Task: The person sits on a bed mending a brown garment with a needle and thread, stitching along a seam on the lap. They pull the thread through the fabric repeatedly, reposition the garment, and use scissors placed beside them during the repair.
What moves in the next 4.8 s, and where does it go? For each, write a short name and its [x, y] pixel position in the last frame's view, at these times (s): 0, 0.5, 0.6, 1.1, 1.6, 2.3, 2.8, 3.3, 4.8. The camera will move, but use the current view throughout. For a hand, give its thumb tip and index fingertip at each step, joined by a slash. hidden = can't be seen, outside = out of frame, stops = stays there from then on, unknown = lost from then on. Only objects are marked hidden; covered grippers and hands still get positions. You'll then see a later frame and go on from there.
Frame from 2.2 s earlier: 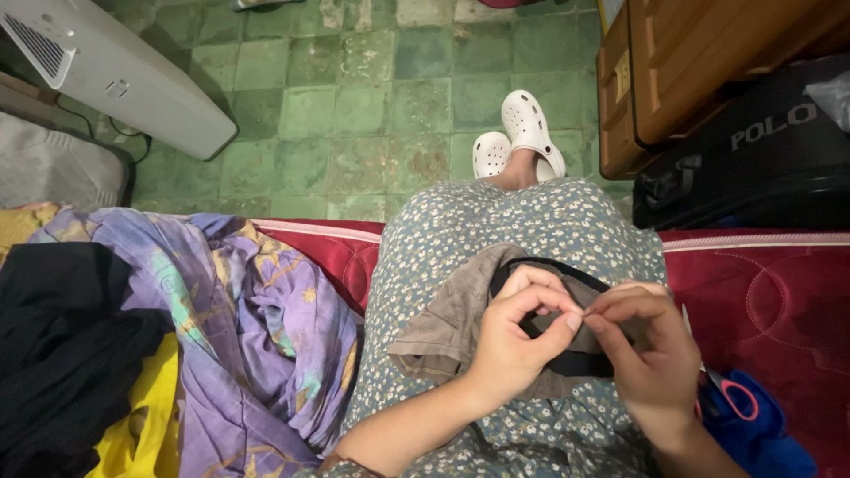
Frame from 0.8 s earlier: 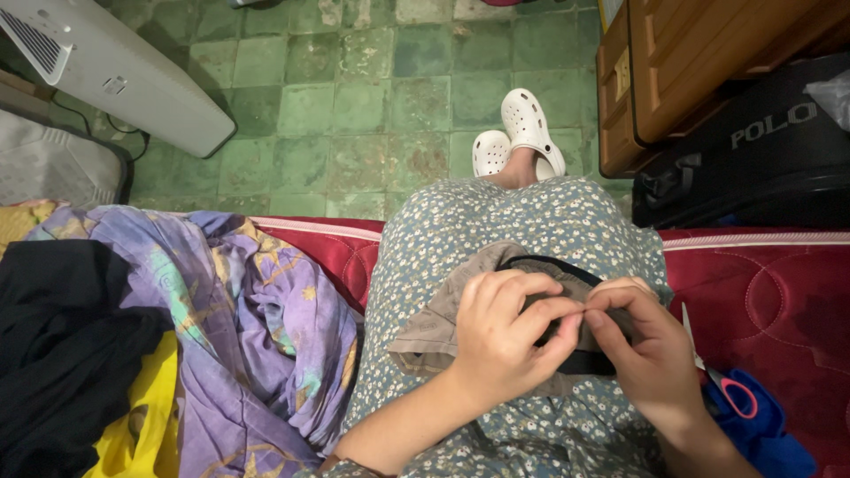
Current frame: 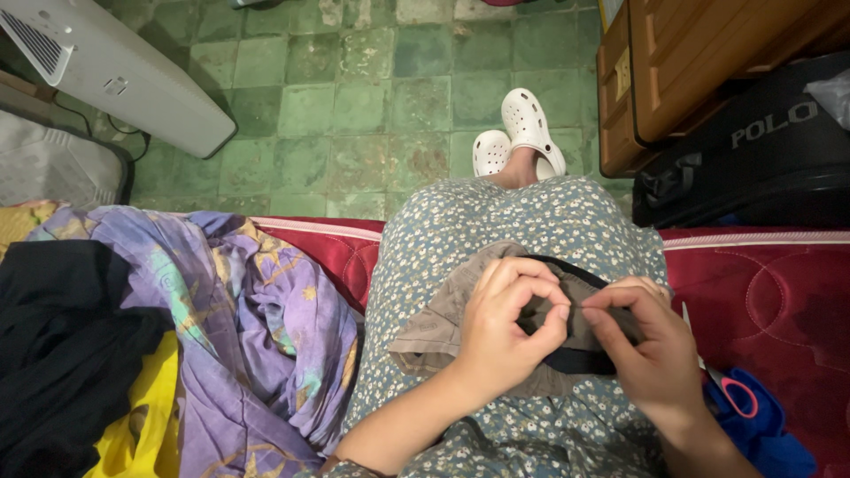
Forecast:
brown garment with black waistband: [494, 316] [494, 316] [494, 316] [494, 316] [494, 316] [517, 335] [530, 270] [475, 263] [455, 266]
sewing needle with thread: [576, 307] [585, 304] hidden hidden hidden hidden [704, 219] [708, 212] hidden
left hand: [563, 311]/[556, 303] [556, 306]/[549, 299] [545, 300]/[538, 293] [525, 333]/[520, 329] [516, 410]/[514, 398] [525, 307]/[485, 294] [417, 240]/[447, 229] [300, 282]/[354, 234] [474, 300]/[460, 287]
right hand: [590, 314]/[594, 306] [594, 309]/[603, 300] [609, 300]/[617, 292] [759, 279]/[734, 276] [744, 262]/[739, 258] [604, 354]/[594, 345] [680, 239]/[668, 243] [691, 239]/[688, 240] [691, 280]/[699, 288]

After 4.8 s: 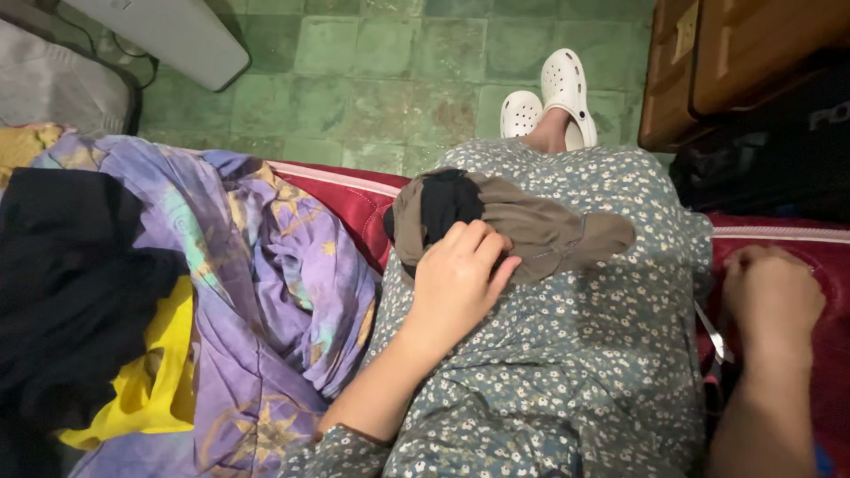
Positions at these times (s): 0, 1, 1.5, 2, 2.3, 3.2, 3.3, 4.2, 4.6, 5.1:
brown garment with black waistband: [505, 226] [579, 243] [585, 247] [546, 255] [541, 256] [579, 262] [581, 263] [579, 253] [579, 246] [517, 221]
left hand: [519, 263]/[506, 248] [484, 183]/[488, 176] [499, 208]/[498, 211] [500, 210]/[516, 222] [507, 214]/[515, 227] [526, 254]/[534, 249] [530, 246]/[535, 243] [496, 219]/[504, 214] [495, 213]/[484, 198] [482, 244]/[457, 235]
right hand: [734, 260]/[741, 269] [693, 204]/[642, 184] [689, 170]/[662, 188] [557, 241]/[568, 222] [564, 239]/[567, 230] [638, 236]/[633, 234] [640, 233]/[632, 230] [575, 300]/[587, 289] [551, 334]/[524, 314] [575, 299]/[568, 290]

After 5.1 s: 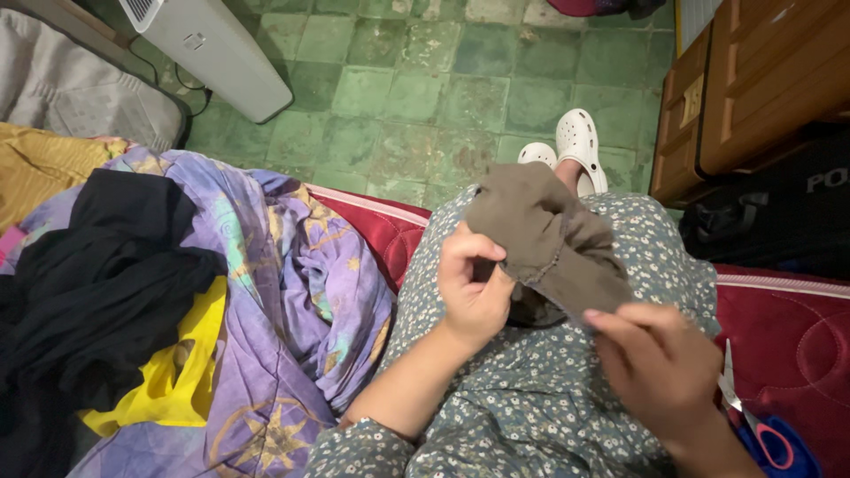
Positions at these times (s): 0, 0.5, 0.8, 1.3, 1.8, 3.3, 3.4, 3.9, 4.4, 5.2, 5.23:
brown garment with black waistband: [547, 246] [553, 240] [557, 237] [602, 263] [608, 267] [599, 274] [587, 280] [583, 277] [584, 280] stops
left hand: [515, 262]/[493, 252] [530, 261]/[526, 244] [555, 258]/[543, 240] [560, 193]/[546, 186] [584, 231]/[582, 228] [516, 217]/[530, 230] [522, 216]/[526, 236] [613, 302]/[601, 279] [613, 292]/[605, 286] [557, 274]/[555, 264] [557, 274]/[555, 264]
right hand: [599, 323]/[594, 312] [565, 319]/[592, 293] [577, 300]/[590, 288] [715, 253]/[689, 248] [758, 218]/[686, 221] [761, 238]/[709, 236] [744, 244]/[692, 237] [720, 242]/[667, 232] [712, 247]/[664, 239] [686, 265]/[672, 250] [683, 269]/[670, 250]

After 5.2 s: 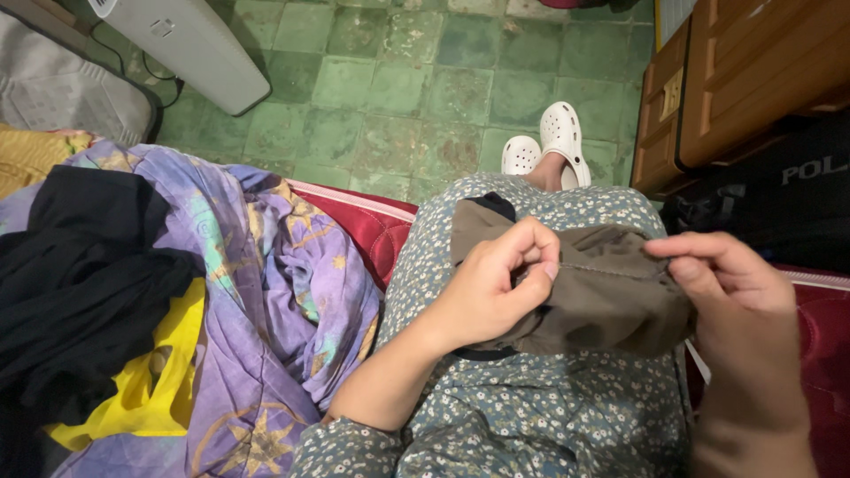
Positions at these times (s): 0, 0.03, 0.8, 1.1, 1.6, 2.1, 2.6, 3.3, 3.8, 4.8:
left hand: [550, 275]/[548, 265] [550, 276]/[548, 265] [554, 284]/[549, 272] [556, 282]/[566, 260] [534, 288]/[524, 269] [514, 287]/[520, 276] [486, 279]/[481, 287] [496, 266]/[489, 252] [599, 294]/[592, 280] [575, 283]/[589, 275]
right hand: [675, 265]/[661, 249] [672, 268]/[660, 250] [639, 280]/[643, 266] [659, 275]/[657, 274] [671, 277]/[674, 266] [687, 266]/[686, 259] [711, 254]/[717, 257] [693, 264]/[695, 259] [658, 289]/[659, 278] [637, 300]/[637, 275]

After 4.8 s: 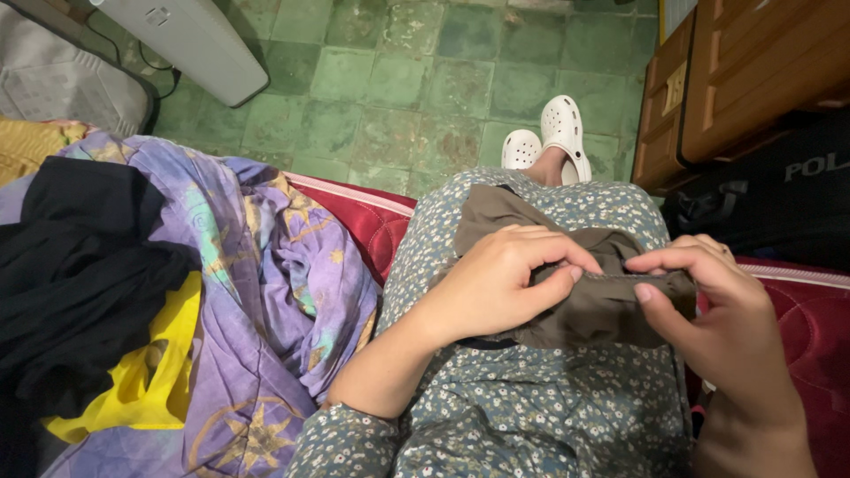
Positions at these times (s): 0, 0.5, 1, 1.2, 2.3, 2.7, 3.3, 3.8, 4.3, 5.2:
brown garment with black waistband: [574, 281] [572, 281] [574, 285] [554, 281] [599, 247] [608, 212] [564, 218] [556, 268] [572, 270] [551, 269]
left hand: [575, 276]/[589, 268] [578, 289]/[579, 268] [563, 240]/[561, 231] [568, 219]/[576, 208] [610, 276]/[602, 270] [601, 249]/[574, 205] [471, 185]/[472, 163] [490, 215]/[495, 225] [499, 277]/[507, 280] [511, 278]/[519, 279]
right hand: [636, 293]/[637, 268] [640, 286]/[644, 267] [649, 289]/[655, 256] [603, 304]/[626, 288] [659, 149]/[660, 149] [704, 125]/[690, 143] [644, 244]/[661, 225] [652, 262]/[629, 252] [666, 315]/[672, 277] [567, 332]/[577, 317]

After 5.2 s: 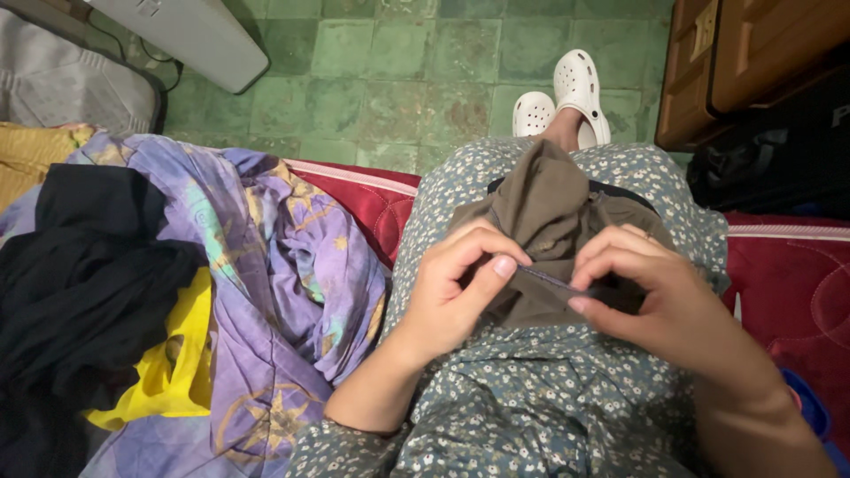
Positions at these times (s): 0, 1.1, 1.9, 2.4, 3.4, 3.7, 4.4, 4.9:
brown garment with black waistband: [555, 246] [540, 273] [537, 265] [526, 263] [551, 254] [549, 251] [563, 245] [567, 249]
left hand: [511, 259]/[521, 259] [471, 355]/[477, 348] [458, 307]/[461, 284] [460, 296]/[470, 271] [543, 291]/[535, 271] [529, 260]/[521, 247] [536, 272]/[531, 256] [524, 253]/[521, 242]
right hand: [577, 309]/[587, 293] [559, 328]/[555, 298] [557, 255]/[545, 245] [546, 246]/[548, 221] [590, 282]/[574, 272] [608, 298]/[585, 271] [648, 290]/[637, 260] [678, 251]/[637, 253]

